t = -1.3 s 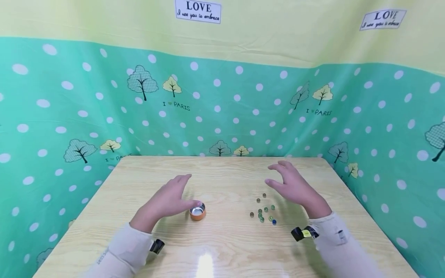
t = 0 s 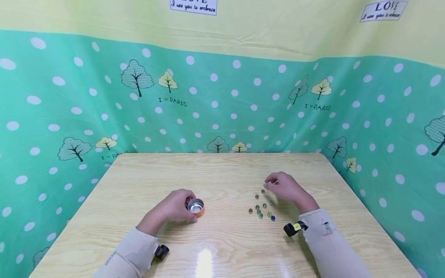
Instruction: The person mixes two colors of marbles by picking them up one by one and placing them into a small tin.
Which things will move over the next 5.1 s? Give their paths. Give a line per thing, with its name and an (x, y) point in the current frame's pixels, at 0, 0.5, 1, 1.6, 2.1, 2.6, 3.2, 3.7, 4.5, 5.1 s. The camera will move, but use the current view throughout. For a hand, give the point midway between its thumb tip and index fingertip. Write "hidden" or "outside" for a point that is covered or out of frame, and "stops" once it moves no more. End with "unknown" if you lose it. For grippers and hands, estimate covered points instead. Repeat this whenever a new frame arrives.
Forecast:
dark glass marble: (263, 191) (263, 191) (263, 190) (262, 191) (262, 189) (260, 188) (257, 186) (254, 187) (242, 184) (234, 185)
right hand: (263, 184) (261, 187) (261, 189) (261, 192) (261, 190) (259, 188) (256, 188) (252, 189) (241, 186) (231, 187)

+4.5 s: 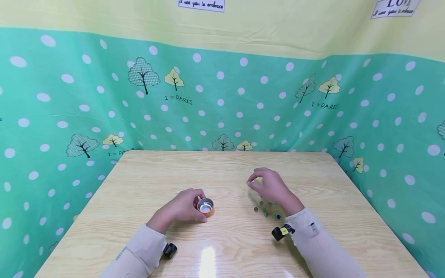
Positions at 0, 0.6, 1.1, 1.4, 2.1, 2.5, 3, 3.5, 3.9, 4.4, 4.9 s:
dark glass marble: (248, 183) (239, 183) (230, 186) (226, 190) (217, 197) (216, 200) (213, 205) (213, 206) (212, 206) (208, 211) hidden
right hand: (247, 185) (237, 186) (227, 188) (223, 192) (214, 199) (213, 202) (210, 208) (209, 210) (209, 209) (210, 209) (214, 204)

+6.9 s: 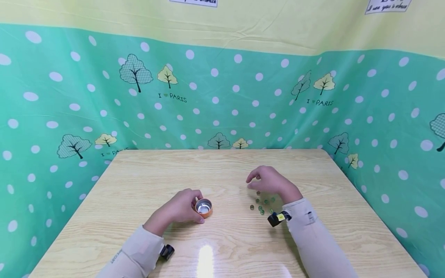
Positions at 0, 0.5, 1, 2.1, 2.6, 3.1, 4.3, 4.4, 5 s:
brown glass marble: (258, 193) (258, 193) (258, 193) (257, 193) (257, 192) (255, 190) (248, 185) (246, 185) (241, 183)
right hand: (245, 186) (252, 187) (255, 192) (255, 195) (255, 193) (253, 192) (246, 186) (244, 186) (238, 186)

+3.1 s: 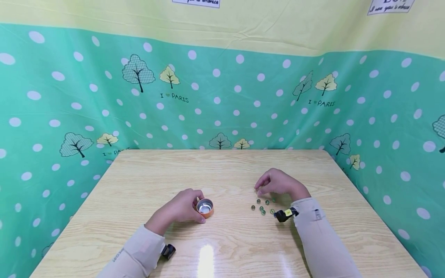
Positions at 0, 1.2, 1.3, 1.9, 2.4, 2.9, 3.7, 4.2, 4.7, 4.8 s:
brown glass marble: (257, 191) (249, 186) (248, 185) (243, 183) (238, 184) (233, 187) (228, 191) (223, 193) (220, 196) (219, 198)
right hand: (255, 192) (247, 186) (246, 186) (240, 186) (235, 188) (231, 190) (225, 194) (221, 197) (217, 200) (216, 201)

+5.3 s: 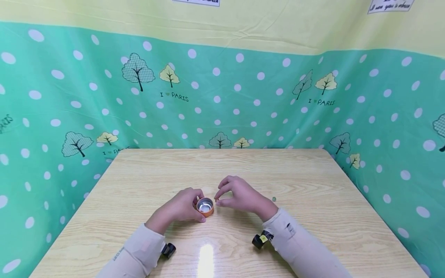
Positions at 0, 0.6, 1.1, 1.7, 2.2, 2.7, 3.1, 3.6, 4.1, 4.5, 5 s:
left hand: (202, 215) (205, 217) (209, 214) stops
right hand: (213, 204) (210, 208) (210, 208) (211, 205) (211, 205) (215, 203) (220, 203) (232, 201) (249, 196) (259, 193) (266, 194)

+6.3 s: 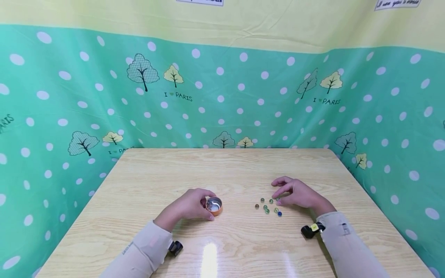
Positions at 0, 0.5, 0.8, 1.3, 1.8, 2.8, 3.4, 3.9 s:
green glass marble: (277, 199) (277, 199) (278, 199) (277, 198) (276, 195) (264, 186) (252, 182) (242, 179)
right hand: (273, 201) (274, 201) (275, 201) (275, 200) (274, 197) (262, 187) (249, 184) (239, 180)

